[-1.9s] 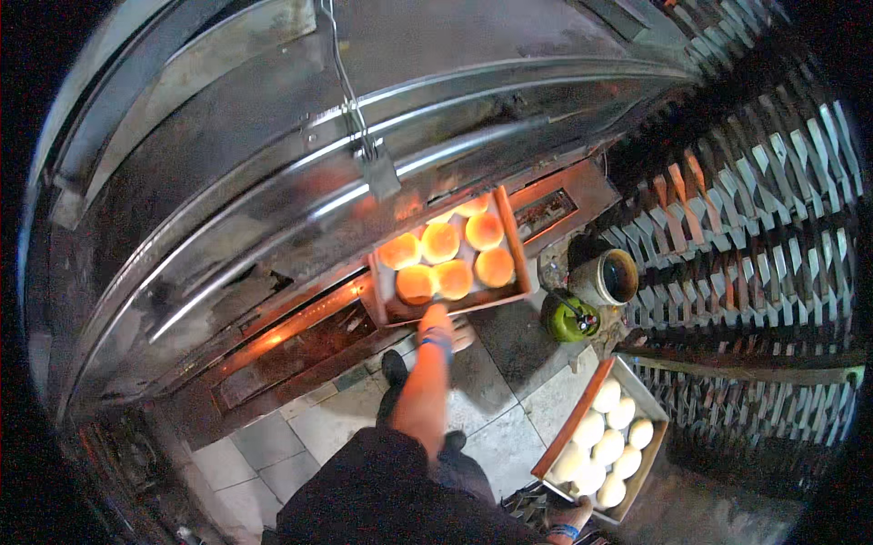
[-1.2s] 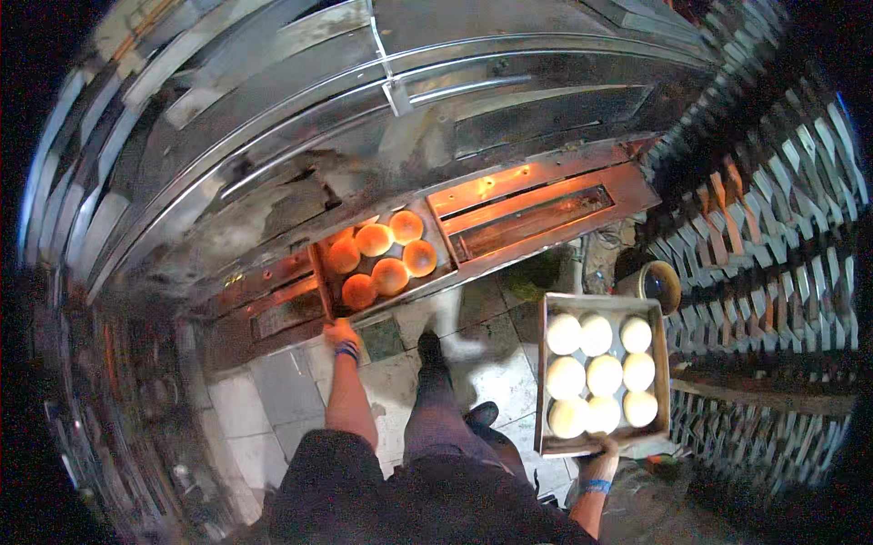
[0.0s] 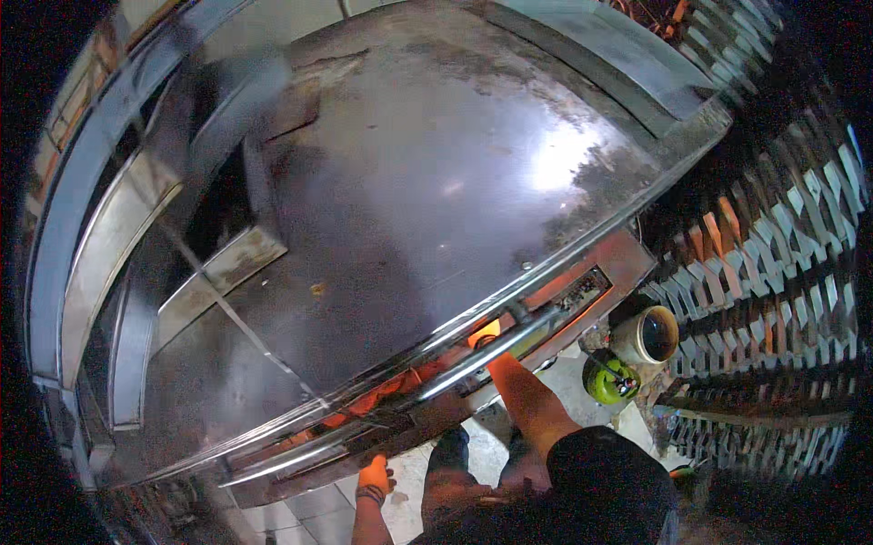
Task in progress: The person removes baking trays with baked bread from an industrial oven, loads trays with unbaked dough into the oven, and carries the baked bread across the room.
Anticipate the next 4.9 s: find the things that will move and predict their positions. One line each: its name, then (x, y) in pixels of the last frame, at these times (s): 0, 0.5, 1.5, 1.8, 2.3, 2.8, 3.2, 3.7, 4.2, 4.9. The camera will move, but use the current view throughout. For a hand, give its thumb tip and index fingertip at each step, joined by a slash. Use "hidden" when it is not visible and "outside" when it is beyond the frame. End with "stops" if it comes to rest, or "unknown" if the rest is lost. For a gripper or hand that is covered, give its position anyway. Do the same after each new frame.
metal tray of white dough balls: (480, 334) (476, 325) (466, 304) stops
metal tray of lightly golden buns: hidden hidden (609, 279) (609, 279) (609, 279) (609, 279) (609, 279) (609, 279) (609, 279) (597, 260)
left hand: (382, 455)/(390, 464) (468, 467)/(466, 469) outside outside (497, 502)/(494, 499) (490, 467)/(485, 467) (515, 450)/(503, 454) (506, 544)/(498, 541) outside (533, 523)/(528, 523)
right hand: (468, 326)/(470, 317) (531, 411)/(529, 401) (608, 442)/(607, 440) (615, 452)/(616, 448) (605, 420)/(605, 417) (614, 387)/(613, 385) (608, 388)/(606, 395) (600, 447)/(602, 450) (618, 451)/(621, 450) (571, 298)/(569, 293)

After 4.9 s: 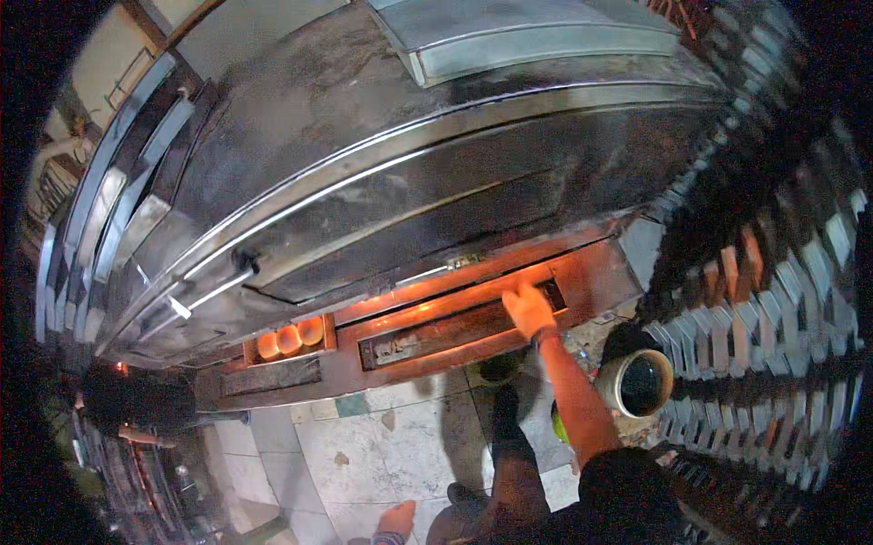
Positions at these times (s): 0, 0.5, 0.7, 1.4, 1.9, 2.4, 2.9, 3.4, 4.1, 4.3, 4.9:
metal tray of lightly golden buns: (526, 256) (535, 246) (549, 257) (558, 281) (558, 281) (559, 268) (523, 249) (534, 264) stops
left hand: (409, 512)/(406, 511) (418, 496)/(418, 499) (424, 499)/(422, 494) (401, 525)/(403, 525) (411, 516)/(411, 517) (410, 487)/(405, 489) (411, 498)/(415, 504) (421, 514)/(423, 515) outside/(443, 544) (437, 529)/(440, 527) (424, 470)/(421, 468)
right hand: (509, 296)/(513, 291) (514, 253)/(522, 238) (539, 308)/(554, 310) (551, 507)/(549, 499) (567, 457)/(570, 455) (573, 315)/(570, 326) (533, 269)/(538, 276) (556, 472)/(561, 465) (537, 456)/(545, 458) (536, 450)/(544, 450) (559, 404)/(562, 402)

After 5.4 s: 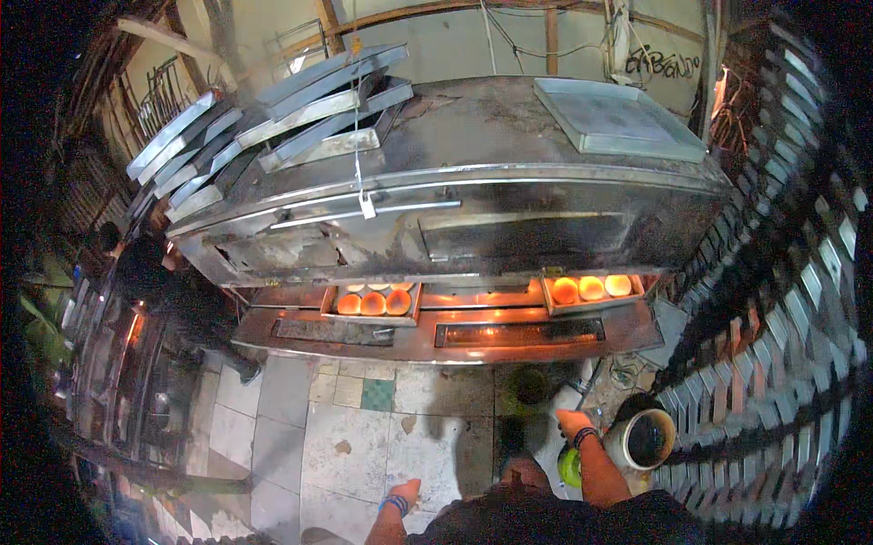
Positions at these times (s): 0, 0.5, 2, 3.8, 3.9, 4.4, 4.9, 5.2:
left hand: (421, 488)/(418, 491) (402, 538)/(400, 534) (474, 430)/(473, 429) (399, 531)/(397, 524) (416, 474)/(416, 471) (439, 459)/(437, 460) (402, 522)/(399, 524) (402, 511)/(403, 512)
right hand: (560, 419)/(559, 421) (545, 496)/(550, 500) (571, 411)/(571, 420) (577, 463)/(577, 455) (582, 429)/(581, 428) (542, 404)/(545, 405) (559, 475)/(556, 475) (543, 488)/(543, 497)

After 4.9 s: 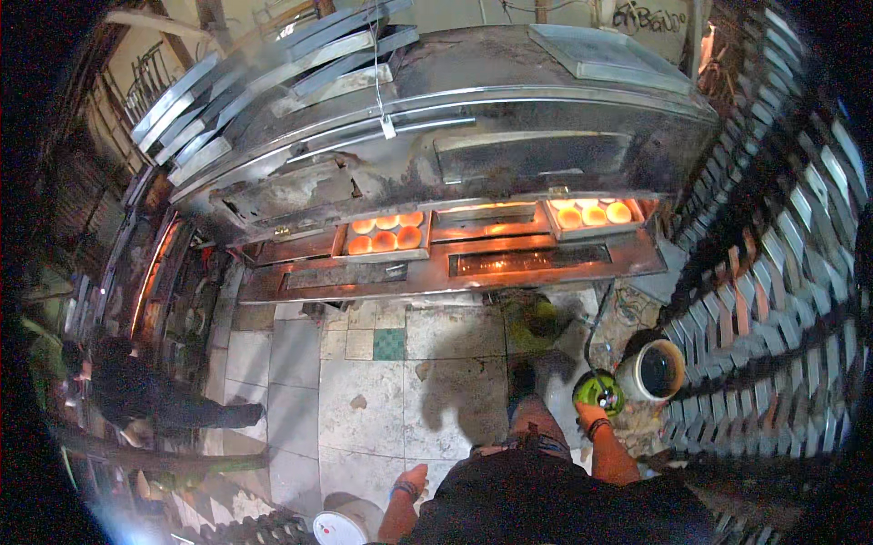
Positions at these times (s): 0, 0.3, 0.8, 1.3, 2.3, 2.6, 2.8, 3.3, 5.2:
left hand: (430, 472)/(427, 475) (430, 458)/(430, 461) (426, 460)/(425, 467) (441, 399)/(437, 398) (423, 441)/(418, 431) (407, 494)/(405, 489) (411, 502)/(409, 498) (451, 429)/(448, 431) (419, 506)/(421, 496)
right hand: (582, 409)/(579, 410) (569, 422)/(569, 433) (573, 423)/(576, 431) (574, 365)/(576, 376) (565, 413)/(564, 422) (558, 438)/(558, 446) (557, 439)/(560, 447) (563, 418)/(567, 425) (560, 437)/(561, 445)

